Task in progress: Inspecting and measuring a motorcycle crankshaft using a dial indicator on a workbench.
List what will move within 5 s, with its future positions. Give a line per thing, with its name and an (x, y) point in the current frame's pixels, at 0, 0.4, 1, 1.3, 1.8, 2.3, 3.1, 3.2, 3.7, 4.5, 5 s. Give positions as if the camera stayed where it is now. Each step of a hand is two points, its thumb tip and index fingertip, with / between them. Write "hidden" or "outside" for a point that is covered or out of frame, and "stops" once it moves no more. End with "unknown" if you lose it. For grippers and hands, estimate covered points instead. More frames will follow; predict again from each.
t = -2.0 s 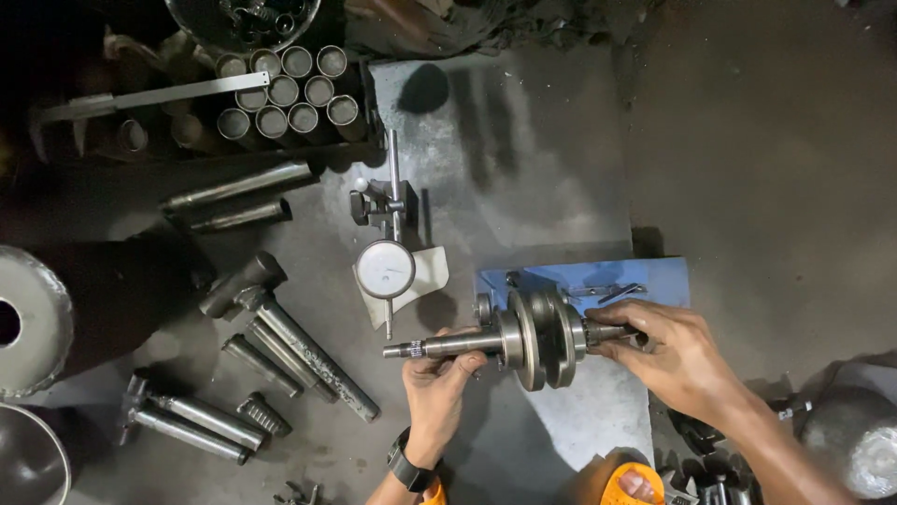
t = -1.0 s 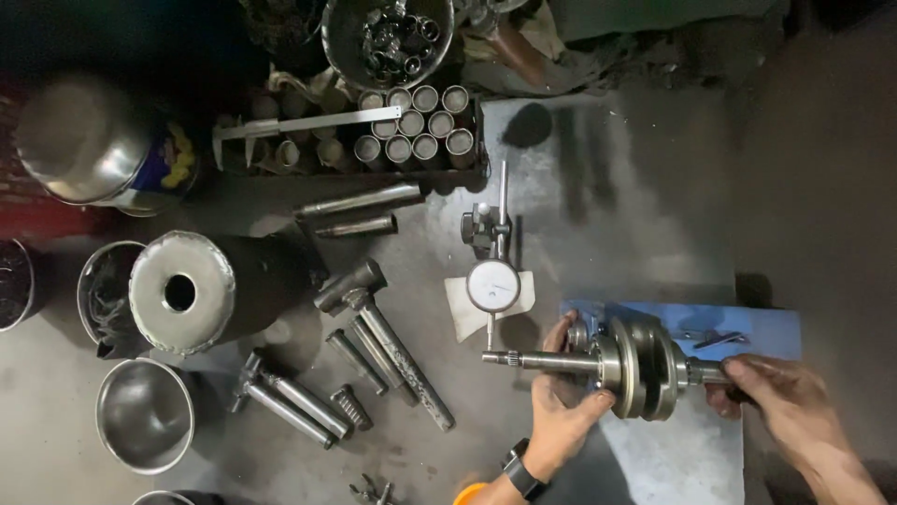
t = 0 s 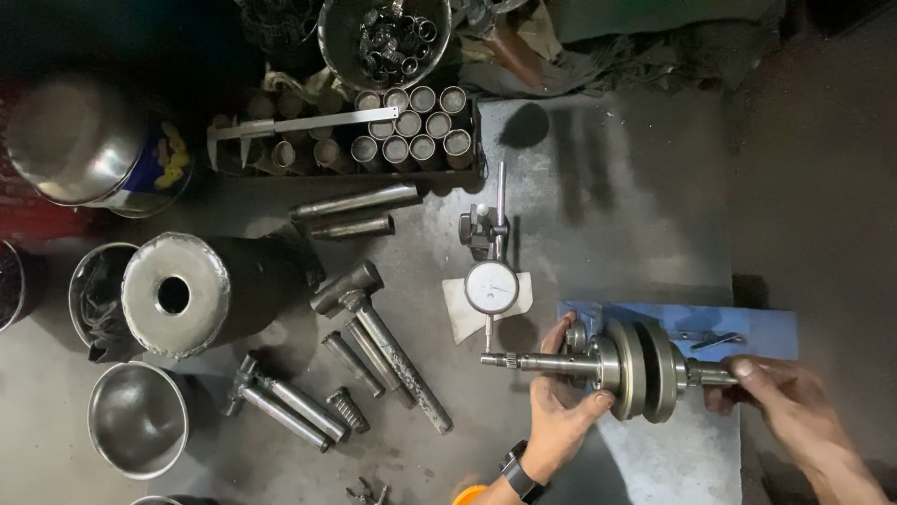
left hand: (605, 397)/(566, 320) (605, 401)/(563, 320) (602, 403)/(565, 324) (605, 403)/(567, 325) (606, 405)/(566, 323) (603, 405)/(566, 325) (604, 405)/(566, 325) (602, 405)/(566, 325) (603, 406)/(567, 325) (480, 255)/(463, 198) (476, 251)/(470, 199)
right hand: (731, 369)/(724, 380) (726, 386)/(725, 372) (730, 390)/(734, 369) (722, 396)/(728, 367) (743, 371)/(731, 374) (729, 381)/(725, 382) (731, 385)/(729, 376) (732, 388)/(731, 374) (731, 385)/(721, 366) (739, 365)/(722, 342) (753, 346)/(720, 352)

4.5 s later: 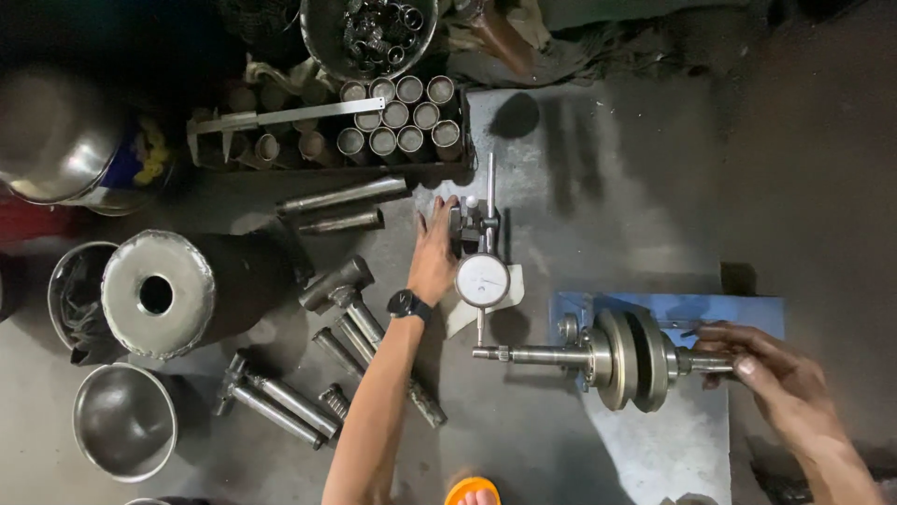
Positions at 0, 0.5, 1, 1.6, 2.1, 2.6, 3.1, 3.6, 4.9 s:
steel motorcycle crankshaft with connecting rod: (629, 359) (627, 357) (635, 360) (634, 366) (634, 370) (632, 370) (632, 357) (647, 394) outside
left hand: (469, 255)/(450, 198) (465, 250)/(457, 198) (480, 273)/(450, 223) (598, 402)/(557, 321) (596, 403)/(557, 323) (595, 402)/(559, 323) (574, 380)/(544, 326) (532, 373)/(577, 356) (895, 401)/(882, 364)
right hand: (727, 358)/(711, 335) (741, 339)/(709, 345) (734, 353)/(716, 362) (740, 359)/(711, 370) (724, 382)/(720, 363) (740, 360)/(714, 347) (713, 365)/(707, 347) (725, 420)/(733, 370) outside

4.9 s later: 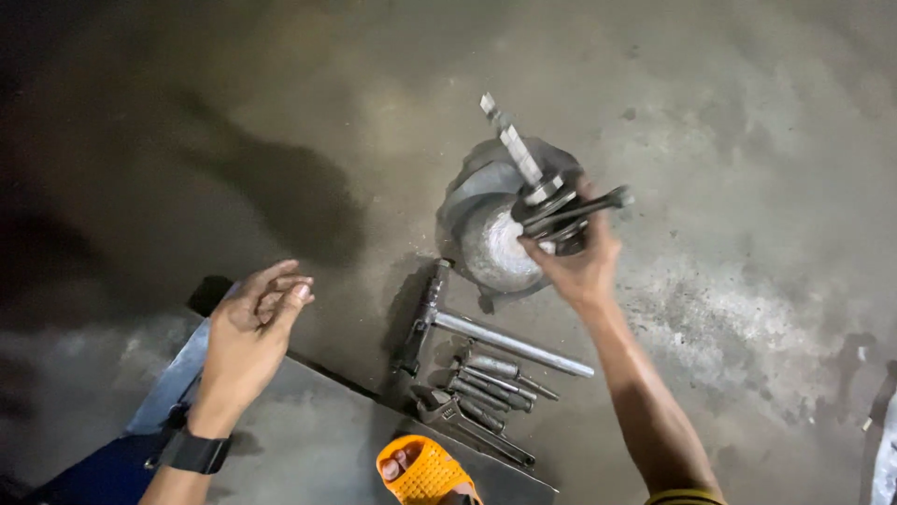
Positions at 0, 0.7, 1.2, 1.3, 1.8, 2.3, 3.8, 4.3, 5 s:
steel motorcycle crankshaft with connecting rod: (551, 213) (385, 351) (225, 483) (248, 460) (220, 467) (229, 454) (275, 420) (274, 422) (281, 419)
left hand: (298, 289)/(291, 265) (337, 348)/(326, 337) outside/(198, 499) outside outside outside/(207, 493) outside/(189, 462) outside/(192, 464) outside/(193, 463)

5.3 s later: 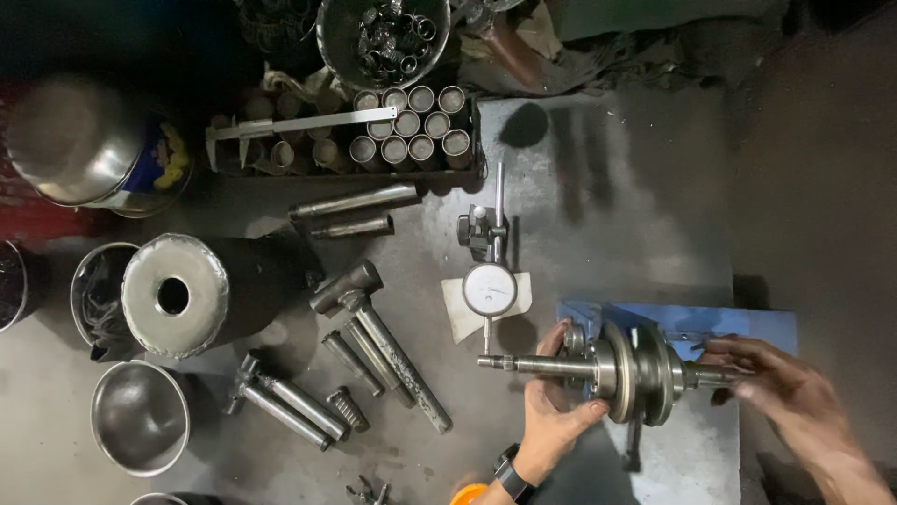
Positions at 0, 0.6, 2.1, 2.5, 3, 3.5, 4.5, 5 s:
steel motorcycle crankshaft with connecting rod: (635, 373) (640, 379) (624, 414) (843, 442) outside outside (615, 369) (606, 358)
left hand: (599, 408)/(564, 325) (604, 412)/(566, 328) (516, 394)/(554, 367) outside (795, 370)/(769, 337) (695, 396)/(703, 372) (553, 378)/(548, 356) (543, 370)/(538, 348)
right hand: (729, 388)/(722, 353) (734, 378)/(719, 372) (685, 430)/(670, 373) outside/(849, 420) outside outside (685, 392)/(671, 352) (671, 381)/(660, 341)

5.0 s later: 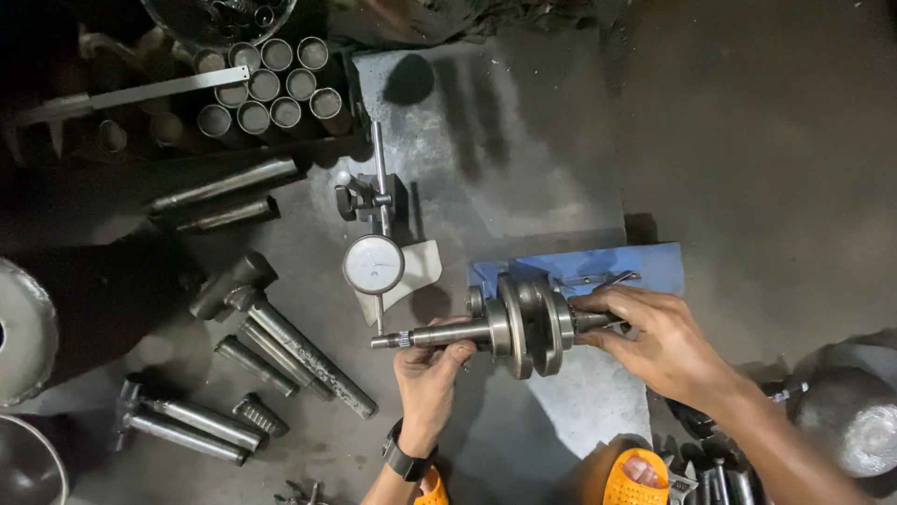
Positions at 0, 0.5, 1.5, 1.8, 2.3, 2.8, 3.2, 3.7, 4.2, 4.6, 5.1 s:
steel motorcycle crankshaft with connecting rod: (528, 325) (546, 334) (548, 337) (548, 339) (546, 331) (546, 321) (549, 320) (548, 323) (547, 322) (544, 323) (530, 310)
left hand: (470, 346)/(463, 324) (513, 376)/(466, 292) (514, 378)/(473, 296) (513, 384)/(472, 296) (403, 267)/(342, 210) (397, 225)/(376, 175) (388, 226)/(373, 172) (393, 225)/(374, 176) (389, 228)/(374, 175) (384, 228)/(373, 176) (403, 295)/(384, 268)
right hand: (589, 338)/(576, 301) (641, 317)/(635, 340) (628, 344)/(629, 315) (632, 333)/(631, 332) (629, 335)/(630, 320) (623, 331)/(622, 308) (623, 326)/(621, 321) (633, 314)/(635, 309) (625, 333)/(626, 306) (631, 315)/(620, 307) (616, 317)/(615, 290)

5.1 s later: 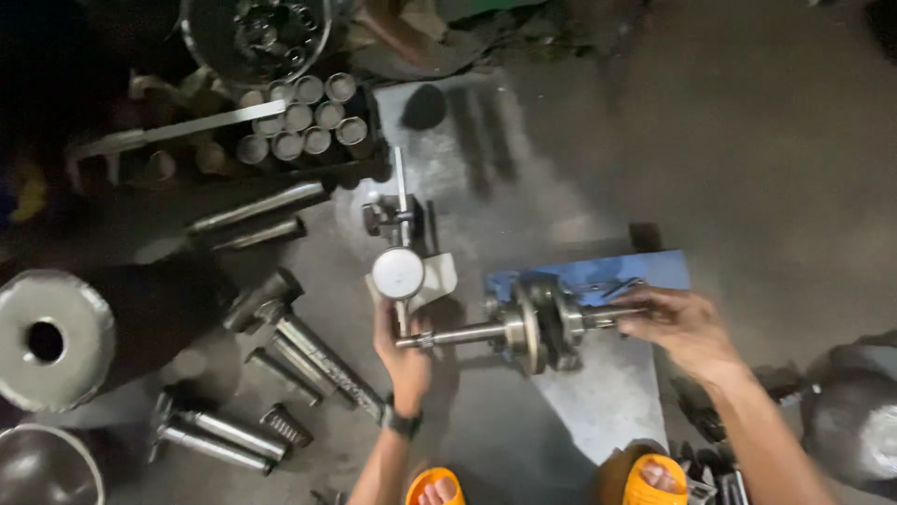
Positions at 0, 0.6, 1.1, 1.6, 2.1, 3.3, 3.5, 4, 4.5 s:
steel motorcycle crankshaft with connecting rod: (542, 324) (514, 321) (509, 317) (518, 320) (523, 320) stops
left hand: (423, 311)/(404, 287) (498, 351)/(463, 297) (491, 347)/(456, 295) (494, 350)/(462, 296) (498, 349)/(467, 297) stops
right hand: (625, 327)/(623, 303) (591, 316)/(587, 311) (591, 307)/(583, 305) (595, 322)/(592, 307) (611, 310)/(602, 310) (618, 305)/(612, 314) (607, 316)/(602, 318) (602, 332)/(603, 309) (606, 316)/(600, 312)

